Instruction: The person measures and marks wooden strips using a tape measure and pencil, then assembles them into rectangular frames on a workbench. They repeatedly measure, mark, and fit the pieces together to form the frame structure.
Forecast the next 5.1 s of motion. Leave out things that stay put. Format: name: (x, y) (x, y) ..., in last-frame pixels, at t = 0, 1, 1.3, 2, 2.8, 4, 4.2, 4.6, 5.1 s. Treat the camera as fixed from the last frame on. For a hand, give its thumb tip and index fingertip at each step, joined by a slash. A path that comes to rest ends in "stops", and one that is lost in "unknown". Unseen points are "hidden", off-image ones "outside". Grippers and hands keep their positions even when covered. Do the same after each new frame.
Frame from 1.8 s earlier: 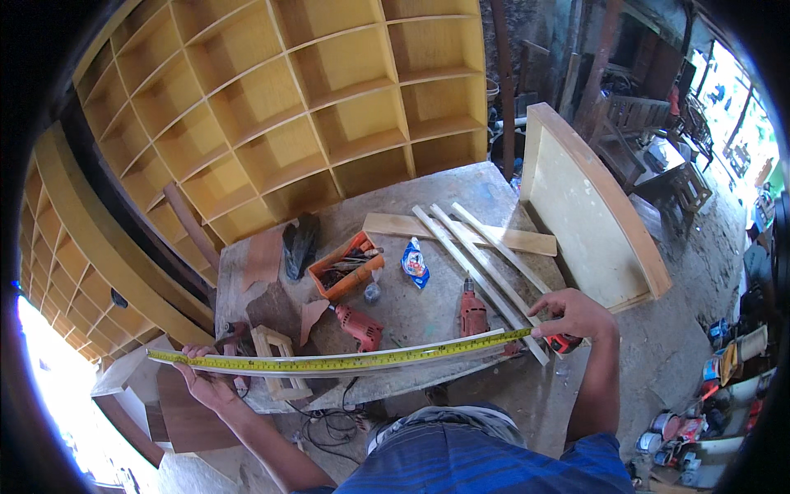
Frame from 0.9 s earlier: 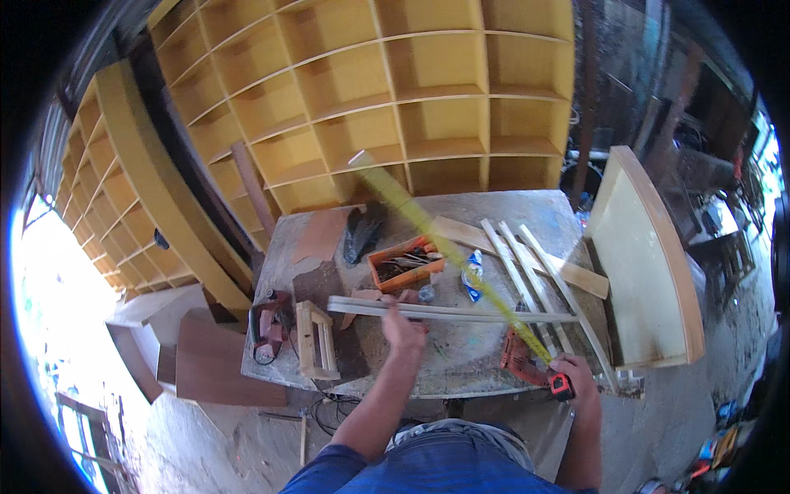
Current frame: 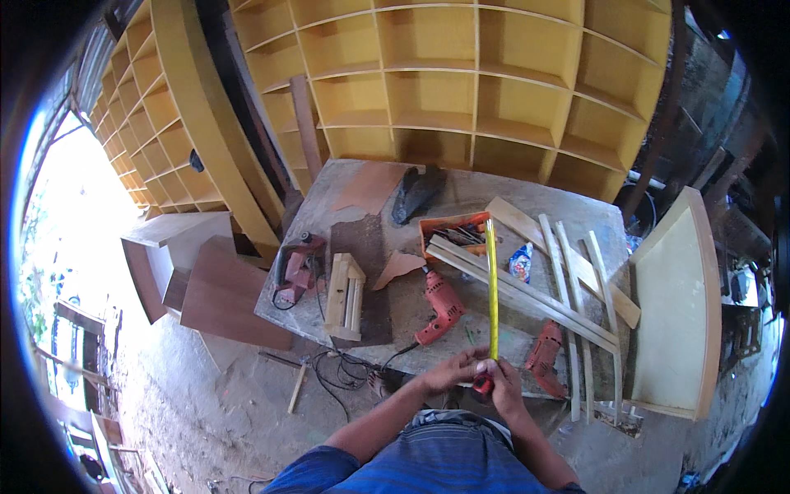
red and black tape measure: (483, 383) (326, 378) (313, 364) (316, 366) (308, 354) (311, 310) stops
small rectangular wooden frame: (344, 296) (344, 296) (344, 296) (344, 296) (344, 296) (355, 302) stops
left hand: (482, 363)/(490, 348) (339, 377)/(346, 375) (317, 356)/(326, 355) (323, 352)/(332, 356) (314, 342)/(322, 343) (364, 353)/(367, 332) (368, 353)/(370, 340) stops
right hand: (491, 363)/(481, 368) (483, 339)/(491, 336) (490, 335)/(495, 334) (487, 353)/(496, 345) (509, 353)/(514, 347) (353, 329)/(356, 326) (349, 327)/(354, 325) stops

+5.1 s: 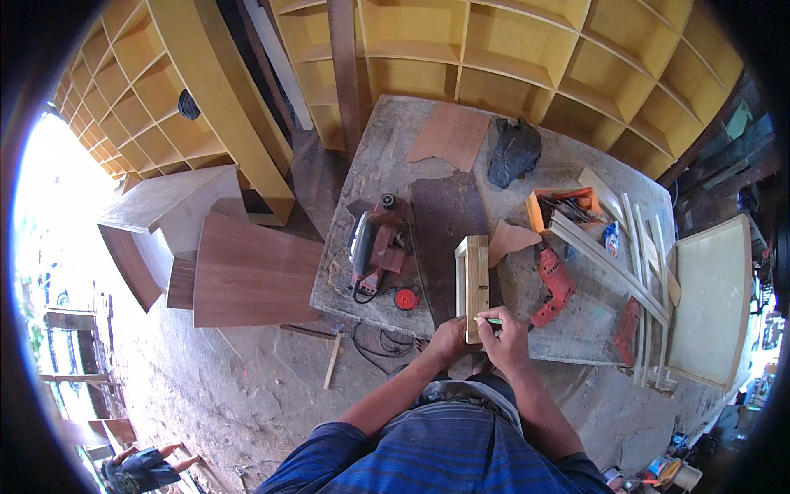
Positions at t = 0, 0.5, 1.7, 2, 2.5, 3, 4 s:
green pencil: (490, 320) (498, 321) (497, 320) (502, 320) (519, 330) (520, 332) hidden
left hand: (481, 343)/(477, 327) (480, 344)/(477, 327) (480, 344)/(477, 326) (480, 344)/(477, 327) (481, 344)/(477, 327) (462, 336)/(462, 319) (413, 318)/(410, 294)
right hand: (481, 320)/(485, 317) (489, 320)/(492, 317) (489, 321)/(492, 317) (494, 318)/(496, 314) (512, 322)/(507, 315) (512, 329)/(510, 322) (563, 334)/(578, 322)

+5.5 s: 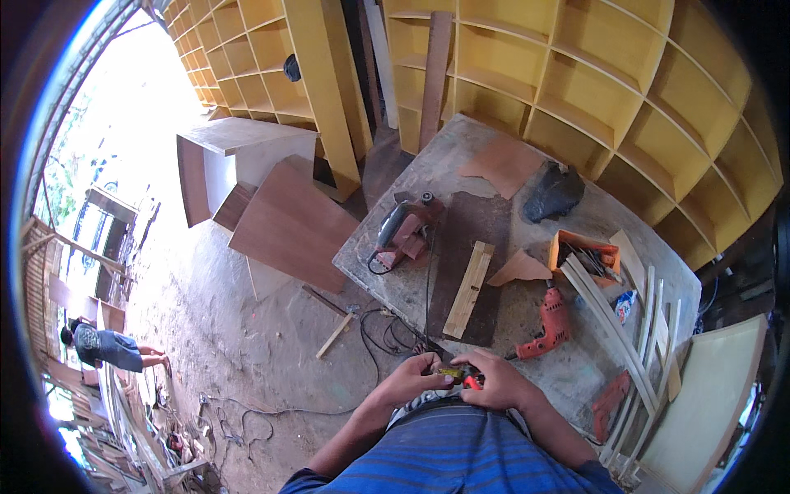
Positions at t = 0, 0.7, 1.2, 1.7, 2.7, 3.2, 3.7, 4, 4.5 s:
red and black tape measure: (470, 378) (539, 370) (549, 363) (548, 361) (551, 362) (545, 360) (545, 359) (545, 357) (558, 326)
left hand: (446, 379)/(438, 374) (436, 359)/(422, 342) (468, 334)/(445, 318) (462, 331)/(451, 322) (470, 340)/(444, 310) (463, 330)/(445, 314) stops
right hand: (464, 394)/(458, 365) (526, 358)/(528, 355) (540, 346)/(543, 347) (538, 347)/(541, 347) (537, 350)/(541, 349) (534, 349)/(537, 347) (535, 347)/(537, 345) (535, 347)/(536, 345) (550, 321)/(551, 324)

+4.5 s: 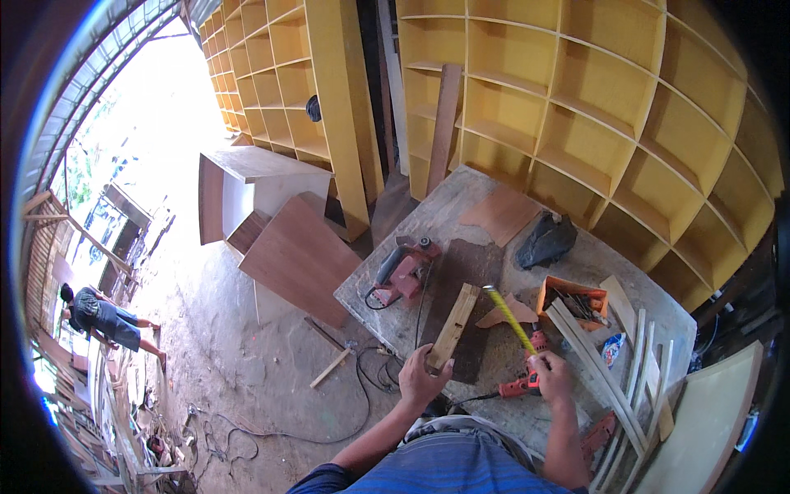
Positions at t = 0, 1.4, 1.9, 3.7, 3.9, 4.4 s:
red and black tape measure: (538, 364) hidden (567, 388) stops
long pale wooden strip: (600, 370) (600, 370) (600, 370) (600, 370) (633, 349) (627, 343)
long pale wooden strip: (606, 366) (606, 366) (606, 366) (606, 366) (636, 344) (629, 336)
left hand: (451, 363)/(432, 347) (455, 339)/(451, 338) (441, 340)/(440, 339) (435, 341)/(435, 340) (436, 340)/(437, 340) (429, 339)/(423, 330)
right hand: (532, 360)/(533, 363) (541, 404)/(550, 393) (540, 423)/(543, 416) (589, 385)/(605, 364) (591, 386)/(604, 367) (573, 399)/(581, 385)

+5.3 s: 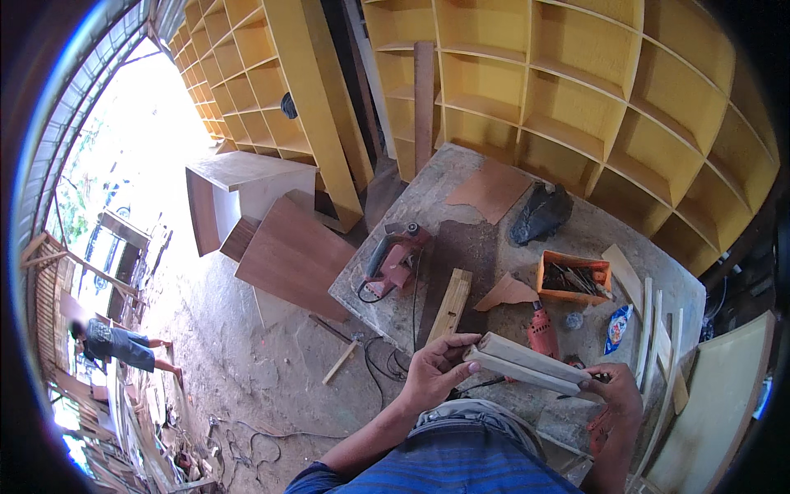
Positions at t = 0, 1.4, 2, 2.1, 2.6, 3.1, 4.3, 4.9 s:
red and black tape measure: (574, 363) (574, 363) (574, 363) (574, 363) (574, 363) (571, 369) (660, 409) (681, 360)
long pale wooden strip: (543, 379) (533, 395) (518, 394) (520, 393) (529, 383) (440, 396) (574, 379) (494, 376)
long pale wooden strip: (548, 366) (526, 391) (516, 383) (517, 382) (602, 327) (630, 425) stops
left hand: (475, 365)/(474, 336) (488, 361)/(474, 330) (487, 355)/(468, 327) (482, 351)/(468, 325) (458, 342)/(465, 332) (296, 341)/(315, 313) (575, 389)/(591, 336) (563, 376)/(544, 341)
right hand: (581, 389)/(584, 373) (565, 405)/(575, 380) (563, 409)/(572, 385) (562, 407)/(572, 384) (583, 332)/(595, 323) (561, 374)/(579, 363) (599, 400)/(631, 288) (638, 339)/(646, 314)

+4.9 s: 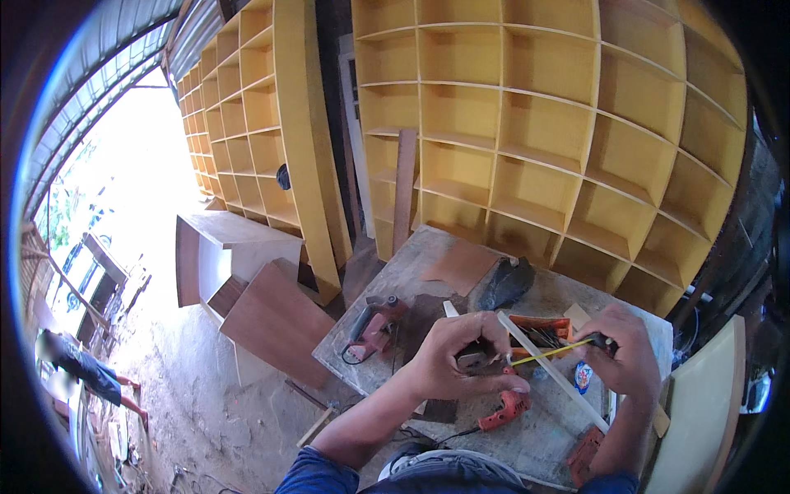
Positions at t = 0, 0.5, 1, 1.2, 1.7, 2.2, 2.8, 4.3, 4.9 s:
red and black tape measure: (601, 345) (598, 347) (603, 348) (605, 345) (603, 343) (611, 347) (611, 351) (575, 394) hidden
long pale wooden strip: (457, 321) (454, 320) (453, 318) hidden hidden hidden hidden (484, 360) (494, 375)
left hand: (519, 384)/(499, 356) (525, 383)/(504, 349) (456, 346)/(494, 350) (453, 347)/(491, 351) (452, 344)/(489, 345) (465, 346)/(491, 344) (464, 345)/(492, 345) (545, 453)/(543, 432) (510, 444)/(526, 430)
right hand: (581, 355)/(583, 335) (582, 351)/(591, 337) (586, 348)/(596, 335) (586, 346)/(595, 334) (583, 346)/(592, 331) (588, 348)/(597, 333) (586, 349)/(595, 331) (584, 372)/(568, 376) (510, 444)/(509, 439)

